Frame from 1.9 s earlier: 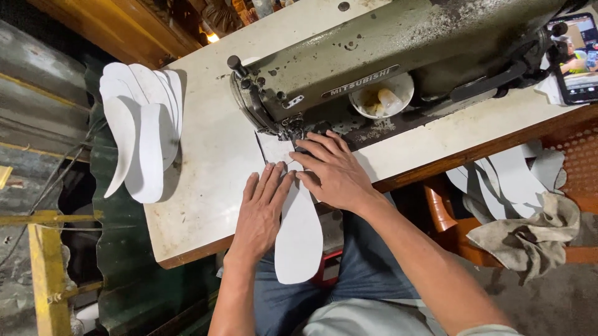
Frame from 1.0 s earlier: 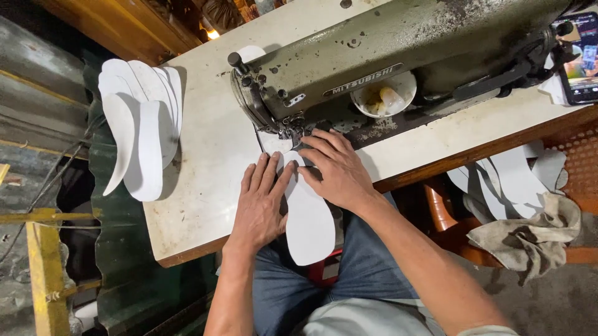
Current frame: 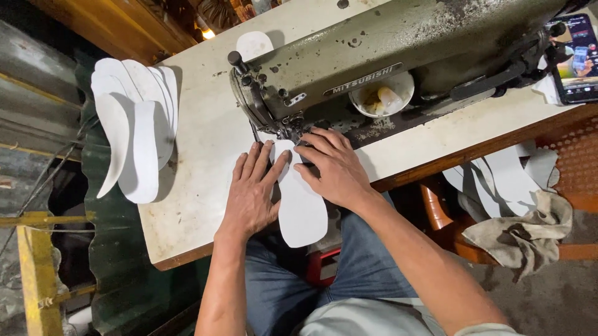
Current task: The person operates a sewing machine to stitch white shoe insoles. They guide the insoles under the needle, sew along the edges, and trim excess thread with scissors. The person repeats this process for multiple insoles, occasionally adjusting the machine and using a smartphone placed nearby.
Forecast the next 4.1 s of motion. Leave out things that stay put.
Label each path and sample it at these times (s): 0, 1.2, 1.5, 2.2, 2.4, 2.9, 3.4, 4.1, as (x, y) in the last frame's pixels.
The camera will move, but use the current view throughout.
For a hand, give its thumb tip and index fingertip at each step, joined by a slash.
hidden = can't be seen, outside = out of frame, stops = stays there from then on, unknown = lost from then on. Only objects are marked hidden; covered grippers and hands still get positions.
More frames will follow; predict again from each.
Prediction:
white shoe insole: (254, 46) (254, 46) (254, 46) (200, 112) (192, 110) (85, 121) (116, 139) (116, 139)
white shoe insole: (297, 193) (291, 187) (289, 185) (282, 174) (281, 173) (280, 168) (280, 167) (279, 161)
left hand: (297, 194)/(289, 153) (300, 247)/(282, 194) (257, 170)/(255, 144) (231, 165)/(222, 156) (200, 168)/(199, 154) (98, 176)/(75, 159) (297, 214)/(281, 177) (295, 206)/(277, 171)
right hand: (298, 166)/(298, 152) (302, 167)/(297, 150) (304, 165)/(297, 154) (303, 165)/(294, 154) (303, 165)/(293, 153) (303, 165)/(295, 152) (303, 165)/(296, 152) (332, 206)/(329, 186)

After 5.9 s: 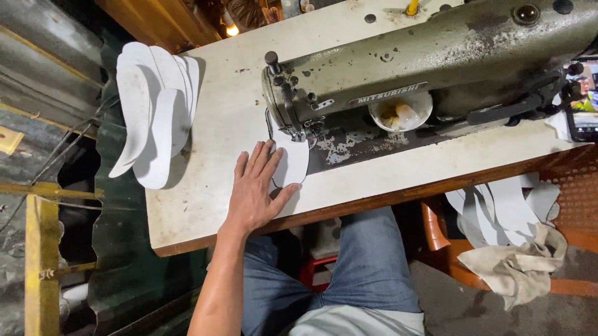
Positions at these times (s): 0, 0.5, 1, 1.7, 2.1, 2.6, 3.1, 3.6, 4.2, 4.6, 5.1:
white shoe insole: (291, 154) (293, 152) (292, 150) (292, 148) (284, 145) (284, 142) (250, 120) (253, 130) (251, 145) (251, 154) (267, 158)
left hand: (300, 186)/(282, 151) (296, 180)/(280, 149) (288, 173)/(280, 148) (296, 164)/(279, 137) (300, 158)/(276, 131) (299, 157)/(281, 139) (300, 156)/(279, 136) (293, 161)/(281, 139) (292, 173)/(274, 149) (293, 181)/(272, 156) (288, 194)/(270, 161)

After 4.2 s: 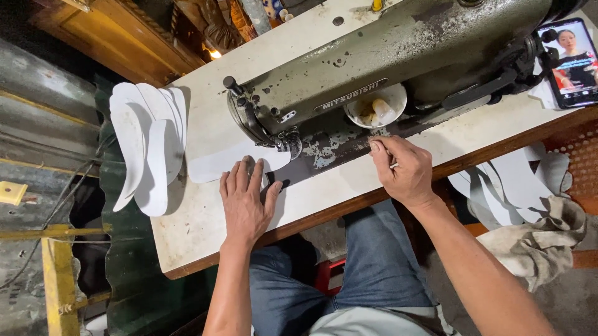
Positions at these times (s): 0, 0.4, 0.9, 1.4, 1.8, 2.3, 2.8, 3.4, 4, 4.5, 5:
white shoe insole: (237, 161) (238, 170) (253, 172) (251, 178) (252, 181) (257, 189) (275, 191) (278, 217) (302, 234) (262, 217) (254, 217)
small oil bottle with yellow nozzle: (382, 110) (382, 110) (382, 110) (382, 110) (382, 110) (382, 110) (382, 110) (382, 110) (382, 110) (382, 110) (387, 122)
left hand: (280, 183)/(261, 162) (282, 190)/(259, 169) (278, 204)/(257, 175) (265, 212)/(243, 185) (259, 219)/(243, 201) (267, 228)/(253, 214) (303, 233)/(286, 219) (299, 265)/(277, 253) (303, 244)/(298, 216) (266, 222)/(262, 204) (262, 223)/(252, 202)
right hand: (374, 140)/(370, 140) (374, 141)/(370, 141) (376, 146)/(372, 142) (377, 148)/(373, 143) (376, 147)/(373, 143) (375, 146)/(373, 143) (376, 146)/(372, 144) (331, 196)/(329, 173) (320, 222)/(313, 216) (382, 133)/(404, 110) (392, 134)/(399, 125)

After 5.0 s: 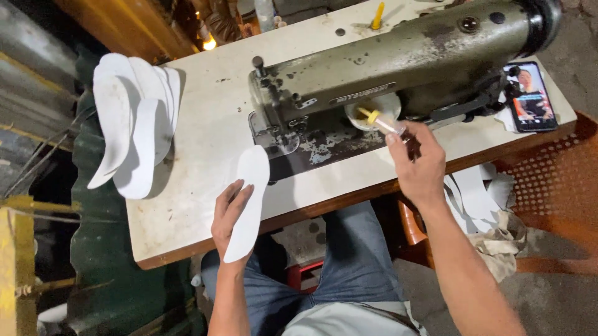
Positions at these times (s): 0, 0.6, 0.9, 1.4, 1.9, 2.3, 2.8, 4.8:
white shoe insole: (249, 203) (248, 203) (249, 203) (249, 204) (255, 205) (270, 206) (272, 205) (292, 191)
small oil bottle with yellow nozzle: (384, 123) (299, 145) (301, 149) (306, 145) (368, 122) (386, 112) (381, 113) (381, 113)
left hand: (257, 209)/(249, 188) (255, 210)/(247, 188) (255, 211)/(247, 189) (256, 210)/(248, 189) (260, 211)/(256, 190) (272, 216)/(272, 190) (273, 214)/(274, 188) (291, 212)/(287, 173)
right hand: (389, 134)/(395, 126) (302, 154)/(313, 149) (306, 156)/(310, 148) (310, 153)/(316, 147) (368, 135)/(380, 121) (384, 126)/(399, 107) (375, 182)/(386, 160) unknown

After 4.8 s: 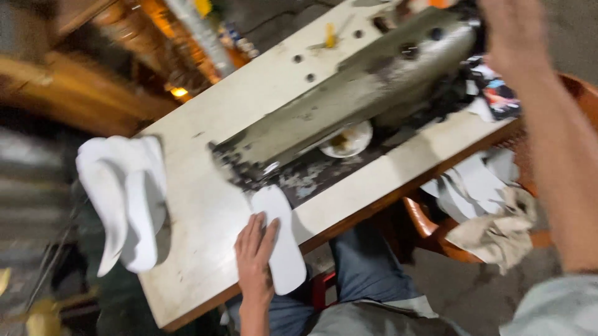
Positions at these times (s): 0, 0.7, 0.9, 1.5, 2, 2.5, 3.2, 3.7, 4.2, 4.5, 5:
black sewing machine handwheel: hidden (484, 25) (478, 27) (478, 25) (476, 25) (471, 28) (491, 28) (484, 28) stops
left hand: (282, 263)/(273, 221) (265, 246)/(271, 223) (270, 244)/(271, 224) (257, 250)/(272, 224) (261, 251)/(271, 222) (284, 250)/(274, 220) (276, 251)/(276, 217) (269, 251)/(279, 219) (274, 246)/(277, 217) (276, 248)/(275, 218) (296, 264)/(282, 226)

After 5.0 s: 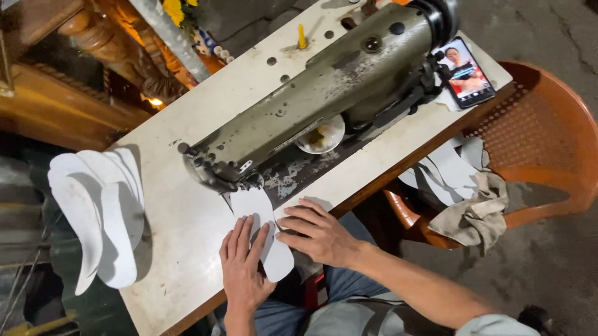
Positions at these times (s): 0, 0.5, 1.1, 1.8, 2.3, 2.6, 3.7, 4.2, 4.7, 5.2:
white shoe insole: (263, 233) (261, 227) (257, 221) (255, 217) (255, 214) stops
left hand: (283, 260)/(266, 224) (297, 273)/(271, 223) (284, 263)/(269, 226) (284, 255)/(267, 223) (284, 251)/(266, 221) (283, 248)/(265, 220) (282, 244)/(253, 214) stops
right hand: (287, 239)/(279, 236) (339, 210)/(330, 199) (480, 58)/(494, 42) (474, 58)/(493, 41) (476, 58)/(492, 43) (474, 59)/(492, 43) (474, 61)/(491, 43) (473, 53)/(492, 41) (487, 43)/(515, 46) (504, 39)/(526, 44)

